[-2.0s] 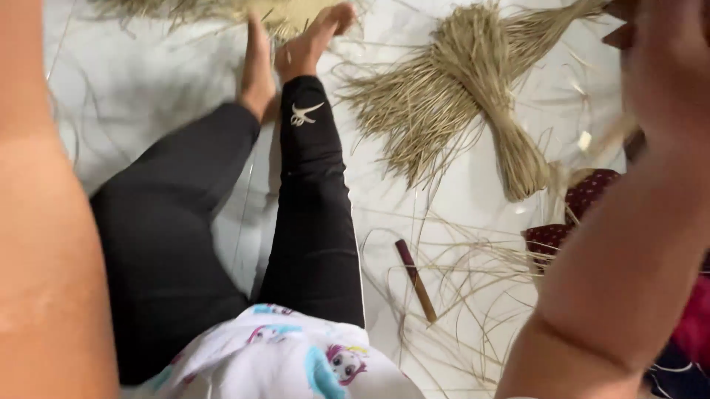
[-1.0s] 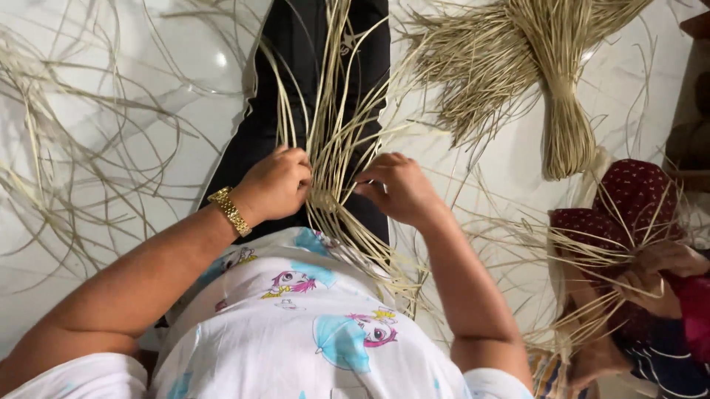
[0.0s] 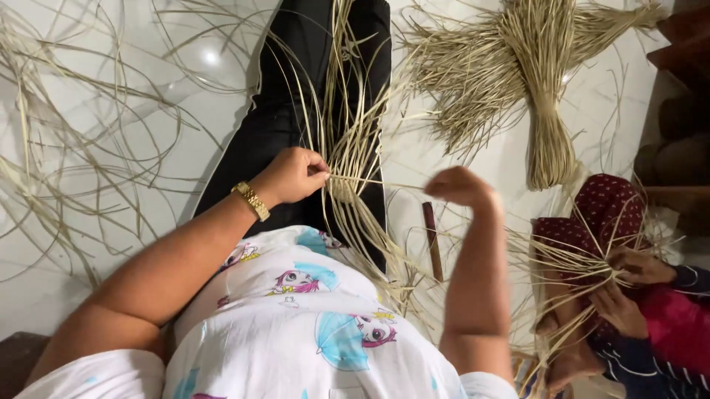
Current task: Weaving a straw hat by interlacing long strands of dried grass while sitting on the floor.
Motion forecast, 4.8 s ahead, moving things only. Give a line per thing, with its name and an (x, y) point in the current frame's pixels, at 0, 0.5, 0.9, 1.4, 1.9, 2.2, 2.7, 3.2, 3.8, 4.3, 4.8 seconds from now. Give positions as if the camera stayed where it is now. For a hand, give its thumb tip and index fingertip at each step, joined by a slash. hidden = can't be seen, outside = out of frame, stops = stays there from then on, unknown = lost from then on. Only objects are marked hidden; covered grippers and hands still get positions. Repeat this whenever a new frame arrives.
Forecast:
partly woven straw hat piece with long strands: (343, 187) (345, 187) (347, 190) (344, 189) (349, 191) (349, 186) (353, 194) (352, 200) (356, 202) stops
left hand: (328, 176)/(328, 175) (338, 179)/(331, 176) (336, 184)/(333, 181) (334, 179)/(335, 184) (337, 178)/(336, 181) (349, 179)/(340, 184) (348, 190)/(346, 189) (350, 192)/(349, 196) (358, 198)/(351, 199) (362, 200)/(358, 202) (360, 194)/(356, 194)
right hand: (425, 193)/(425, 190) (341, 175)/(340, 164) (337, 172)/(339, 166) (335, 205)/(335, 199) (362, 197)/(362, 187) (345, 186)/(346, 179) (358, 184)/(354, 182) (357, 210)/(353, 197) (368, 211)/(369, 204) (366, 195)/(366, 188) (360, 212)/(361, 205)

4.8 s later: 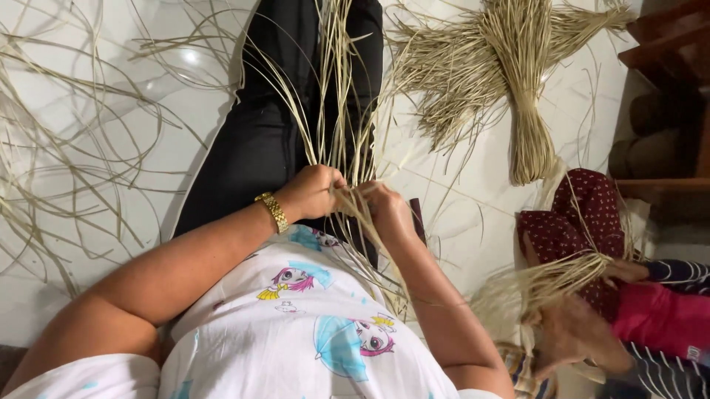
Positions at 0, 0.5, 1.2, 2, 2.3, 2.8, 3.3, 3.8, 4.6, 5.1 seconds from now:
partly woven straw hat piece with long strands: (348, 201) (351, 200) (347, 189) (332, 187) (351, 167) (319, 173) (317, 172) (330, 175) stops
single long dried grass strand: hidden hidden hidden hidden hidden hidden (437, 238) (389, 201) (383, 141) (402, 71)
left hand: (349, 189)/(345, 189) (356, 201)/(344, 196) (352, 176)/(343, 183) (338, 137)/(317, 156) (340, 155)/(338, 160) (310, 160)/(307, 166) (305, 155)/(302, 150) (387, 203)/(386, 197) (262, 59)/(244, 94) (369, 47)/(379, 55)
right hand: (350, 207)/(351, 199) (368, 204)/(366, 199) (330, 200)/(344, 195) (431, 275)/(443, 274) (378, 162)/(395, 148) (383, 291)/(378, 290) (411, 253)/(413, 257) (395, 208)/(389, 204) (517, 198)/(520, 202) (423, 94)/(417, 112)

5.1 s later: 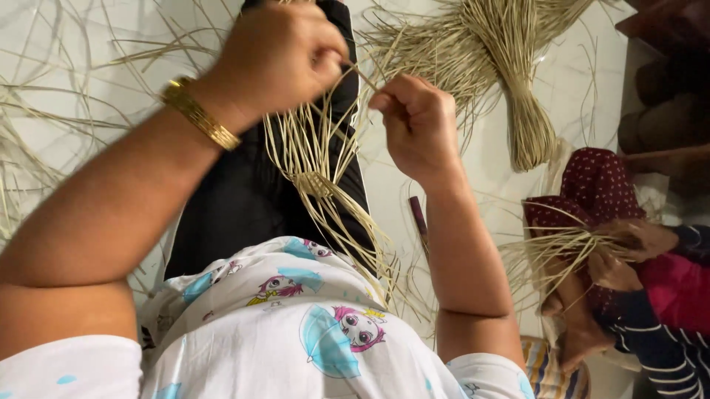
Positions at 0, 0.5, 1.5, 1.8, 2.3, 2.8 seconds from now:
single long dried grass strand: (361, 73) (316, 75) (338, 88) (272, 55) (249, 125) (582, 75)
left hand: (324, 54)/(338, 61) (121, 19)/(122, 17) (335, 104)/(342, 86) (222, 47)/(228, 53) (98, 27)/(93, 27) (222, 35)/(222, 32)
right hand: (385, 93)/(381, 111) (558, 92)/(547, 82) (329, 108)/(324, 107) (320, 178)/(315, 187) (375, 199)/(372, 199) (666, 174)/(680, 173)

